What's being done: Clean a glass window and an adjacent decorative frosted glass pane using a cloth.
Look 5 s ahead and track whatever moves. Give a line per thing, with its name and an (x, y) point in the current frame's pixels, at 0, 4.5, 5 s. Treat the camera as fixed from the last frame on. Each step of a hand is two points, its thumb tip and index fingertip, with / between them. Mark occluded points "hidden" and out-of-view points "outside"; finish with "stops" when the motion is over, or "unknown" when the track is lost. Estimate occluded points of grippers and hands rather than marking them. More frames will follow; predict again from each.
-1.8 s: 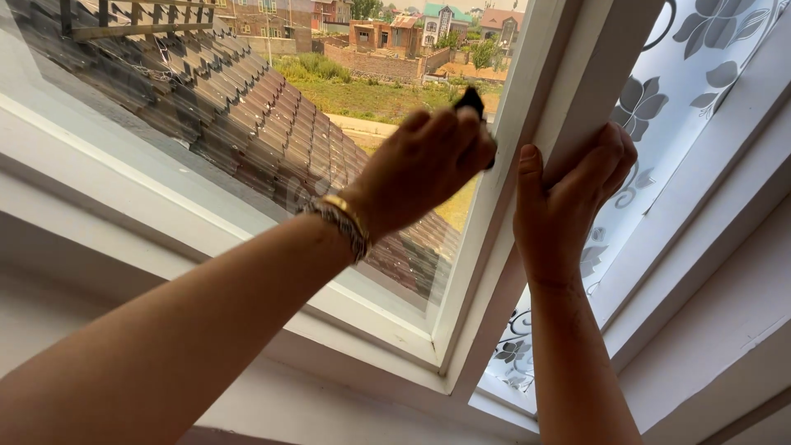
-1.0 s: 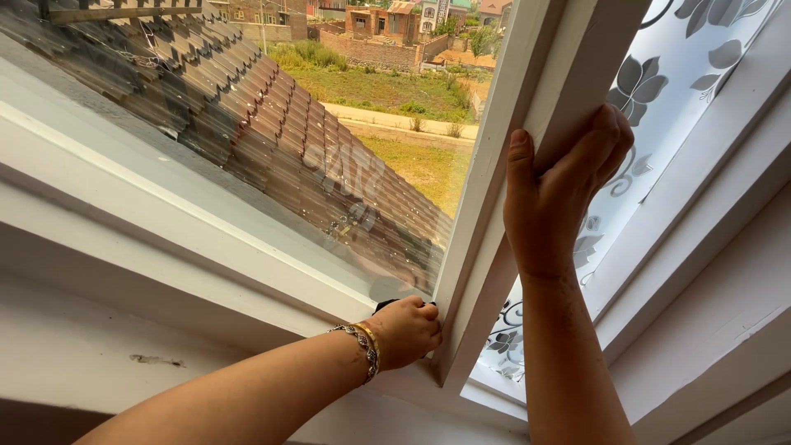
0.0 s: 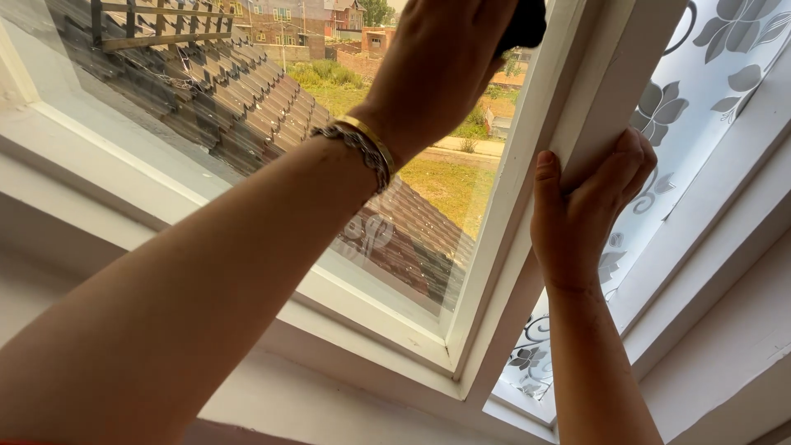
black cloth with thin strap: (524, 25) (427, 287) (449, 305)
right hand: (542, 157)/(616, 133) (402, 302)/(427, 280) (425, 325)/(462, 301)

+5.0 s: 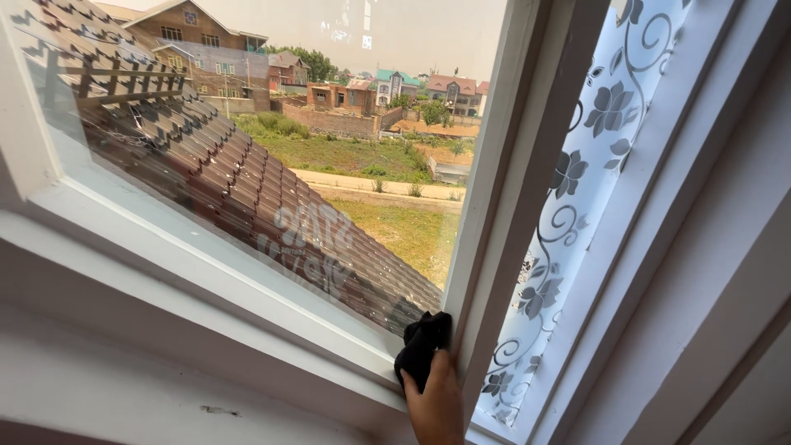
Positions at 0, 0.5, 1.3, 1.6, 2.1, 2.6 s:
black cloth with thin strap: (423, 346) (408, 152) (234, 208) (404, 57) (214, 231) (194, 98)
right hand: (402, 369)/(434, 341) (364, 191)/(403, 153) (254, 243)/(216, 208) (359, 77)/(369, 39) (233, 268)/(197, 232) (183, 144)/(163, 99)

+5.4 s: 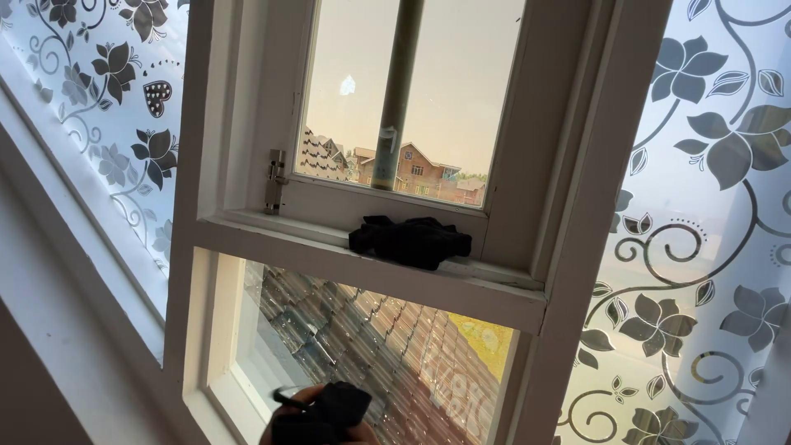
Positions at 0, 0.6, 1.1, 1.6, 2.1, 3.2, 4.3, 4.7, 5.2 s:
black cloth with thin strap: hidden hidden (452, 235) (573, 194) (578, 211) (577, 208) (613, 356) (702, 335) (571, 155)
crumpled black cloth: (410, 241) (414, 262) (719, 179) outside outside outside (752, 348) (750, 300) (711, 111)

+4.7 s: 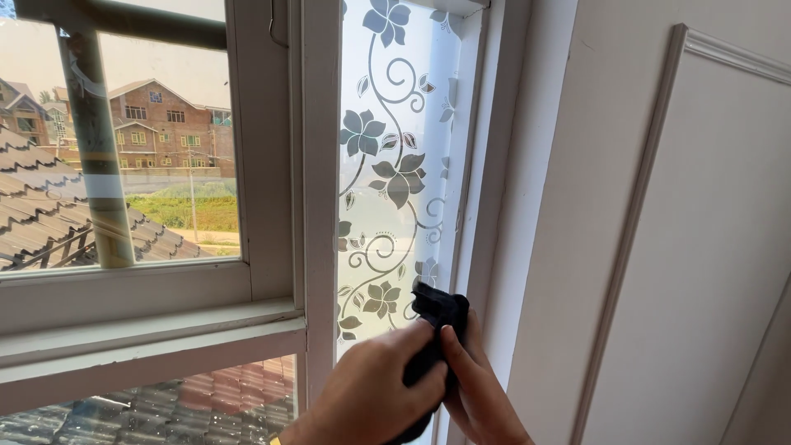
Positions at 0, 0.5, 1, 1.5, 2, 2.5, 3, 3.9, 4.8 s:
black cloth with thin strap: (420, 368) (314, 197) (323, 208) (319, 211) (320, 209) (320, 212) (311, 211) (310, 216) (298, 212)
crumpled black cloth: (445, 311) (410, 155) (359, 44) (355, 98) (368, 100) (425, 35) (422, 174) (358, 272) (349, 392)
left hand: (431, 348)/(417, 336) (338, 205)/(292, 172) (347, 213)/(307, 180) (342, 215)/(301, 179) (340, 217)/(306, 185) (339, 219)/(305, 187) (333, 219)/(298, 186) (330, 222)/(296, 193) (326, 225)/(293, 187)
right hand: (462, 317)/(436, 307) (398, 143)/(424, 106) (346, 76)/(357, 28) (347, 122)/(353, 91) (360, 122)/(372, 90) (419, 51)/(425, 17) (414, 194)/(423, 164) (353, 295)/(357, 264) (362, 409)/(348, 385)

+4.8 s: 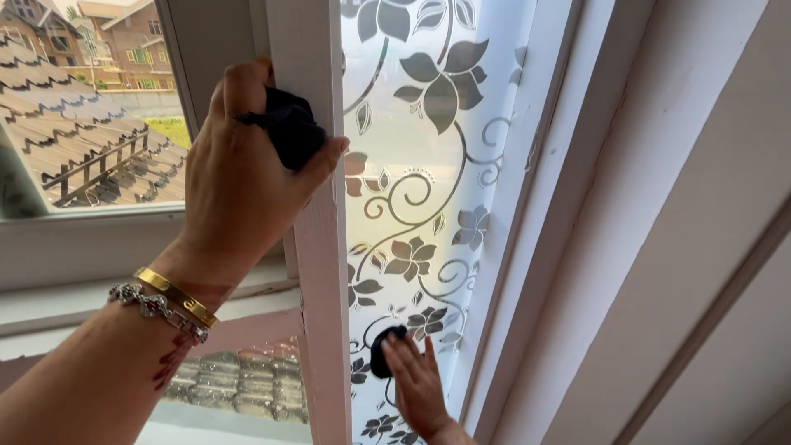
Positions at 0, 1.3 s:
black cloth with thin strap: (289, 127) (168, 267)
crumpled black cloth: (387, 350) (355, 367)
left hand: (340, 148)/(274, 79) (202, 265)/(189, 257)
right hand: (402, 368)/(386, 343) (342, 378)/(366, 375)

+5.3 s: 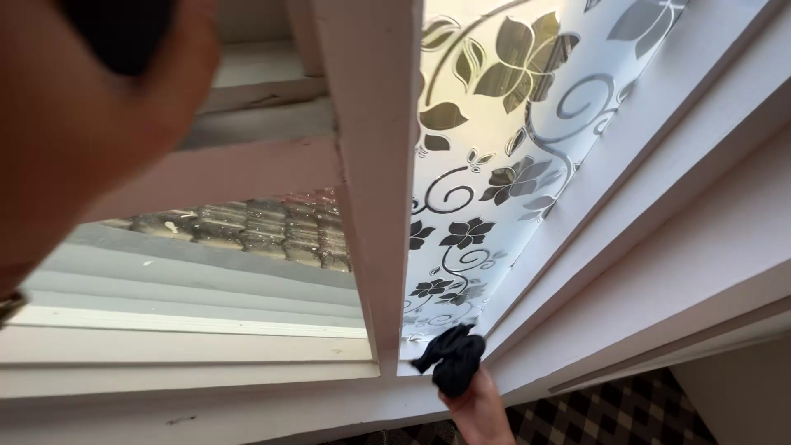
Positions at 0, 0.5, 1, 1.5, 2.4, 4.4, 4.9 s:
black cloth with thin strap: hidden outside outside outside outside (698, 356) hidden
crumpled black cloth: (451, 357) (350, 400) (350, 400) (350, 400) (350, 400) hidden hidden
right hand: (469, 358)/(453, 351) (337, 373)/(329, 392) outside/(320, 434) outside outside outside/(707, 364) unknown

